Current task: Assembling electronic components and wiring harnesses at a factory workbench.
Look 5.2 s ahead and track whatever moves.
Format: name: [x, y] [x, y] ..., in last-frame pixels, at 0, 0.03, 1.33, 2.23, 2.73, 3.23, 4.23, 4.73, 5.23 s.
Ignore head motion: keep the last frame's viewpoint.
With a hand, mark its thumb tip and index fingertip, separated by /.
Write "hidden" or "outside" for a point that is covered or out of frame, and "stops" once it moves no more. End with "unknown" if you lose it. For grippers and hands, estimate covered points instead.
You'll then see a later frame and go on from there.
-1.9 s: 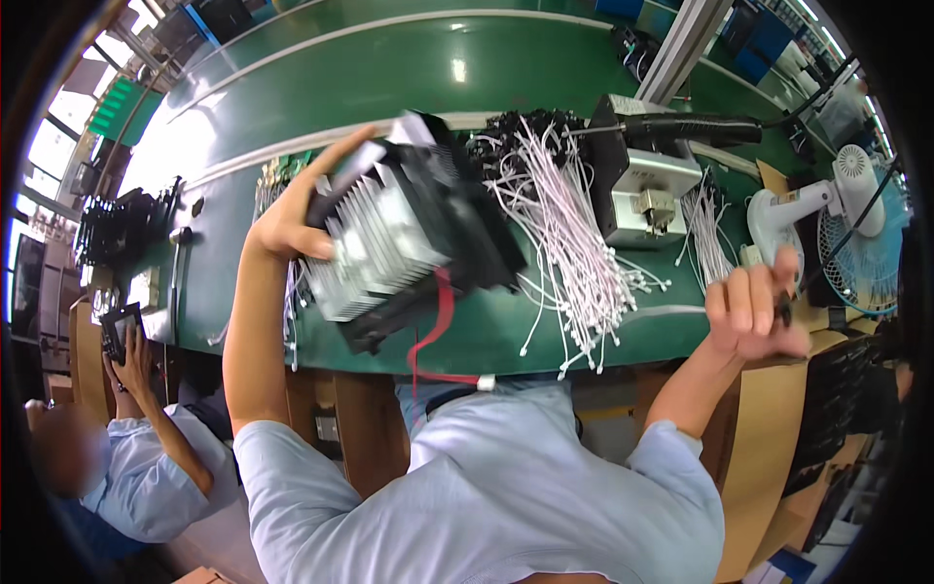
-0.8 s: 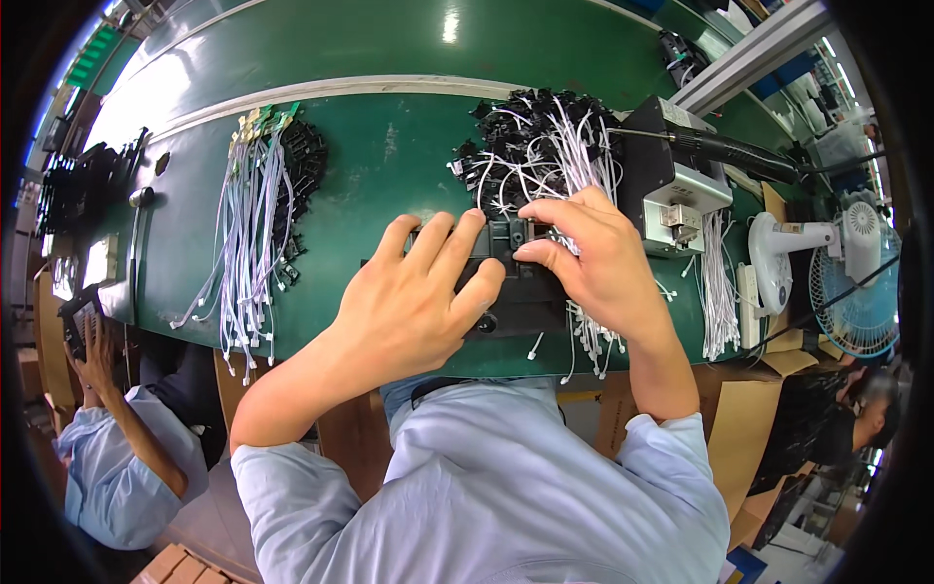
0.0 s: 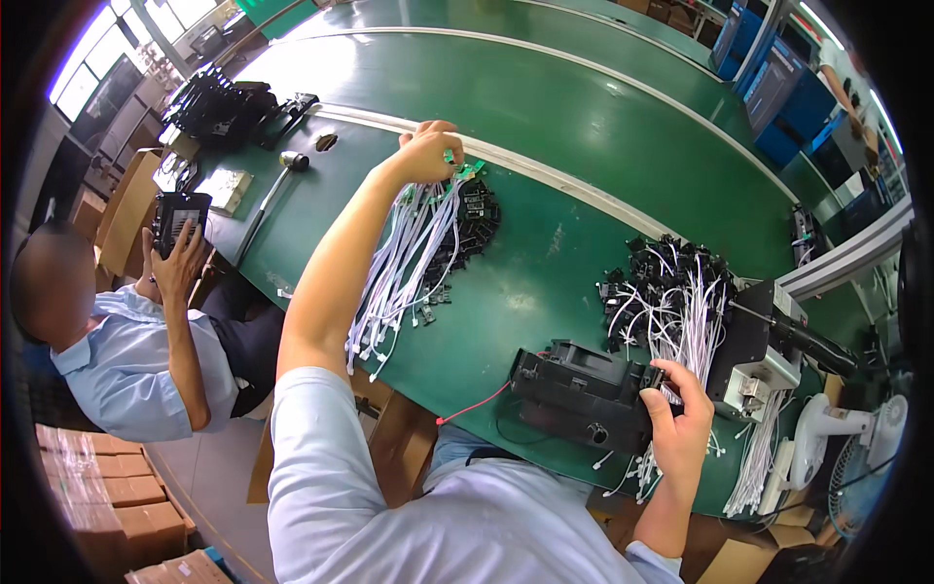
black housing with heat sink: [581, 397] [581, 396] [590, 385] [618, 400] [632, 389] [627, 393] stops
black electric screwdriver: [806, 343] [806, 343] [806, 343] [806, 343] [835, 345] [841, 433] [796, 326] [794, 314] [783, 309]
green circuit board with ribbon cable: [451, 158] [453, 158] [150, 70] [634, 369] [637, 354] [629, 352] [641, 359] stops
left hand: [452, 178]/[464, 167] [448, 178]/[460, 164] [162, 89]/[149, 75] [597, 382]/[625, 369] [602, 366]/[632, 359] [596, 359]/[625, 353] [598, 376]/[632, 363] stops
right hand: [642, 392]/[659, 366] [643, 393]/[660, 366] [652, 377]/[660, 350] [704, 369]/[732, 334] [866, 350]/[859, 332] [853, 481]/[860, 393] unknown

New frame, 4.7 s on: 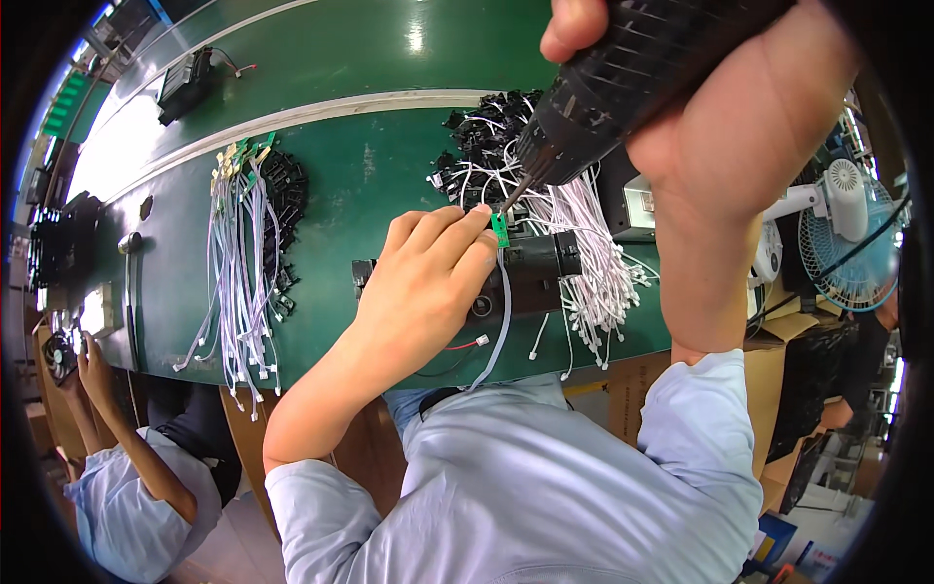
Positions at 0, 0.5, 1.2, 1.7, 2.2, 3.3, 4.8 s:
black housing with heat sink: [489, 277] [492, 278] [491, 267] [493, 294] [499, 298] [496, 272] [570, 24]
black electric screwdriver: [635, 73] [614, 74] [640, 70] [666, 105] [669, 126] [704, 120] hidden
green circuit board with ribbon cable: [499, 229] [500, 232] [497, 213] [507, 245] [512, 249] [481, 228] outside
left hand: [466, 272]/[486, 238] [461, 269]/[490, 236] [457, 259]/[486, 226] [478, 289]/[496, 257] [484, 295]/[496, 263] [457, 251]/[447, 226] unknown

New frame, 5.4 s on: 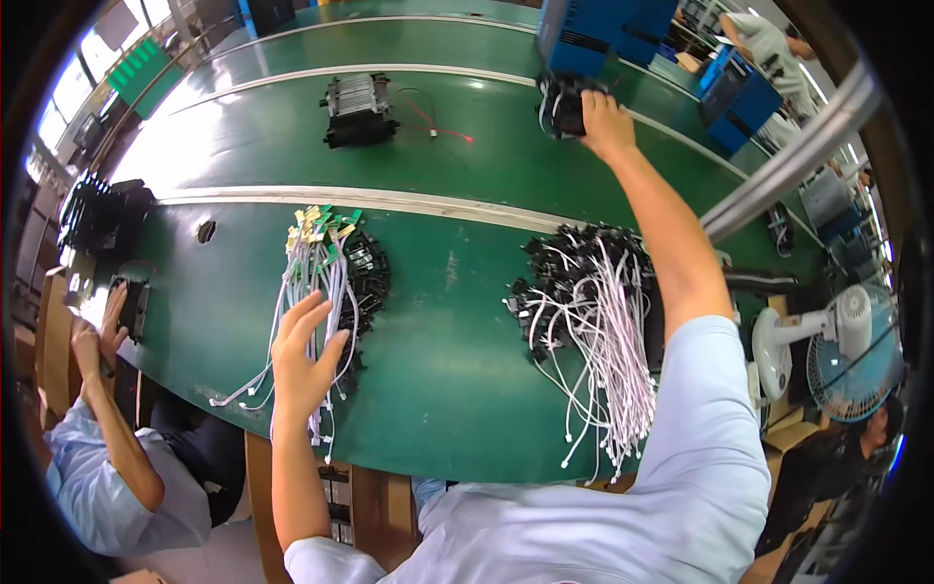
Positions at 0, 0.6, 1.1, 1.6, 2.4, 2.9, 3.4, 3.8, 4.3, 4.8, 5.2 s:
black housing with heat sink: [569, 105] [578, 137] stops
black switch with white wire: hidden hidden hidden [716, 314] [742, 358] [621, 396] [533, 419] [522, 415] stops
small black plastic clip: hidden hidden hidden [329, 301] [511, 350] [460, 402] [427, 455] [496, 415] [507, 417] [512, 416] [518, 414]
left hand: [340, 336]/[327, 305] [349, 320]/[345, 315] [345, 305]/[342, 301] [332, 305]/[333, 295] [509, 366]/[504, 324] [461, 415]/[414, 355] [431, 466]/[367, 417] [488, 422]/[495, 411] [500, 424]/[508, 408] [507, 425]/[518, 385] [506, 422]/[529, 375]
right hand: [584, 139]/[584, 93] [553, 382]/[544, 352] [645, 383]/[651, 384] [717, 317]/[718, 322] [735, 359]/[730, 364] [612, 398]/[603, 399] [525, 433]/[527, 407] [520, 432]/[529, 418] [533, 449]/[529, 421] stops

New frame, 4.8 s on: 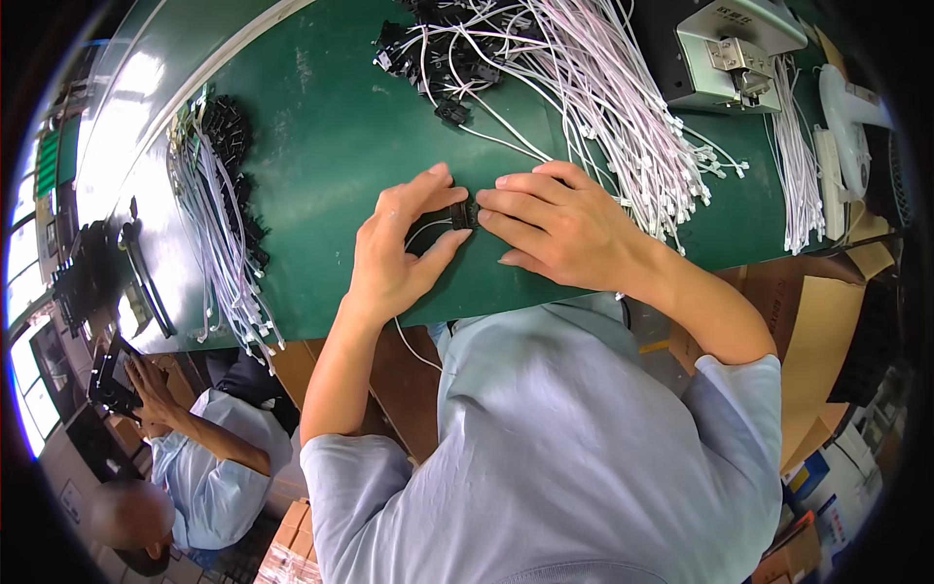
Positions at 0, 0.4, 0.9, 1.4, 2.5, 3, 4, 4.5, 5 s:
black housing with heat sink: hidden hidden hidden hidden hidden [183, 204] hidden [220, 415] [231, 378]
black switch with white wire: [467, 215] [474, 210] [511, 230] hidden [697, 254] [777, 223] [547, 106] [573, 121] [574, 115]
small black plastic clip: [458, 216] [466, 211] hidden hidden [697, 254] [777, 223] hidden hidden hidden
left hand: [460, 230]/[441, 169] [457, 225]/[447, 150] [484, 248]/[496, 177] [493, 229]/[489, 177] outside [166, 263]/[170, 107] [442, 261]/[469, 160] [217, 124]/[210, 119] [209, 148]/[206, 133]
right hand: [513, 259]/[490, 222] [515, 253]/[491, 215] [515, 268]/[491, 236] [513, 239]/[501, 198] [702, 307]/[676, 254] [831, 256]/[739, 126] [545, 136]/[546, 80] [574, 154]/[567, 94] [575, 151]/[568, 94]

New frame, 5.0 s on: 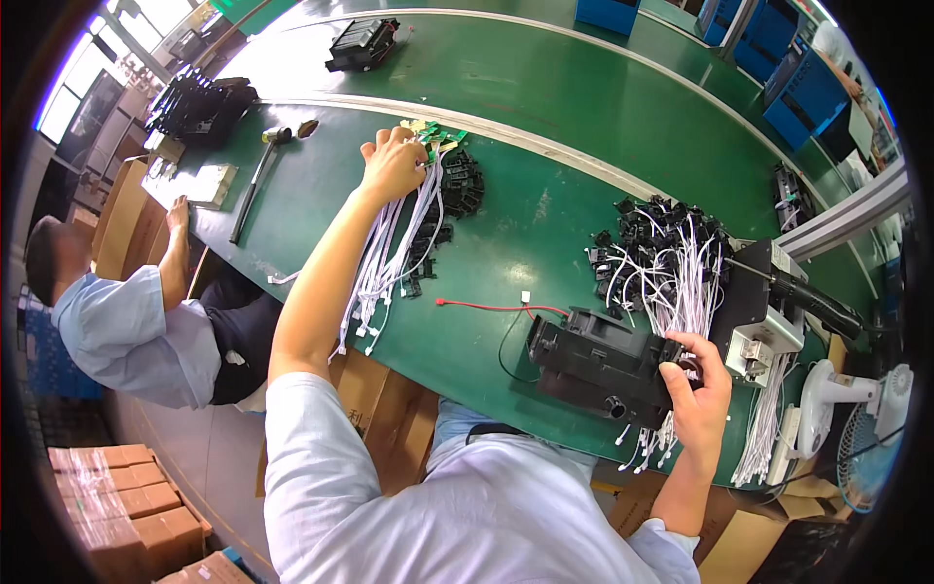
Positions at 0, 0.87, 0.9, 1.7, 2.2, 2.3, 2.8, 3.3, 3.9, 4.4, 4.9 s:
black housing with heat sink: [606, 368] [588, 351] [592, 351] [619, 364] [630, 358] [628, 356] [622, 354] [617, 352] [618, 355] stops
black electric screwdriver: [814, 304] [814, 304] [814, 304] [814, 304] [833, 289] [855, 331] [845, 408] [847, 377] [805, 282] [797, 283] [795, 301]
green circuit board with ribbon cable: [413, 143] [189, 125] [319, 152] [651, 339] [658, 327] [657, 325] [658, 323] [659, 321] [663, 327] [662, 331] [662, 337]
black switch with white wire: [671, 352] [654, 334] [656, 334] hidden hidden hidden hidden hidden hidden hidden hidden
left hand: [415, 171]/[421, 159] [210, 171]/[200, 129] [292, 200]/[304, 156] [608, 351]/[647, 340] [616, 338]/[652, 328] [616, 336]/[650, 326] unknown
right hand: [662, 369]/[674, 341] [659, 353]/[668, 322] [655, 350]/[664, 318] [764, 322]/[785, 296] [867, 291]/[850, 270] [892, 350]/[878, 310] [858, 472]/[869, 368] [878, 419]/[854, 334] unknown

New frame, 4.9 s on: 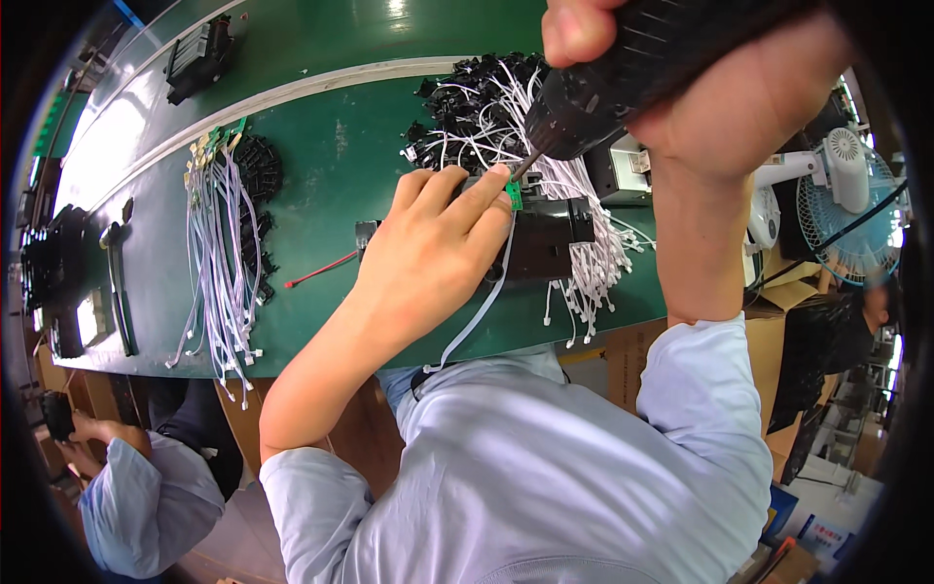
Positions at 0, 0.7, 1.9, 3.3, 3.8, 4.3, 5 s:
black housing with heat sink: [504, 241] [481, 220] [462, 239] outside stops
black electric screwdriver: [642, 61] [702, 75] [690, 87] stops
green circuit board with ribbon cable: [512, 194] [494, 179] [482, 196] hidden hidden hidden hidden
small black plastic clip: hidden hidden hidden hidden [195, 289] [284, 257] [390, 220]
black switch with white wire: hidden hidden hidden hidden hidden [690, 187] [766, 185]
left hand: [460, 236]/[501, 197] [472, 193]/[460, 168] [423, 306]/[498, 147] [265, 305]/[269, 285] [200, 294]/[186, 278] [293, 268]/[277, 243] [388, 229]/[388, 207]

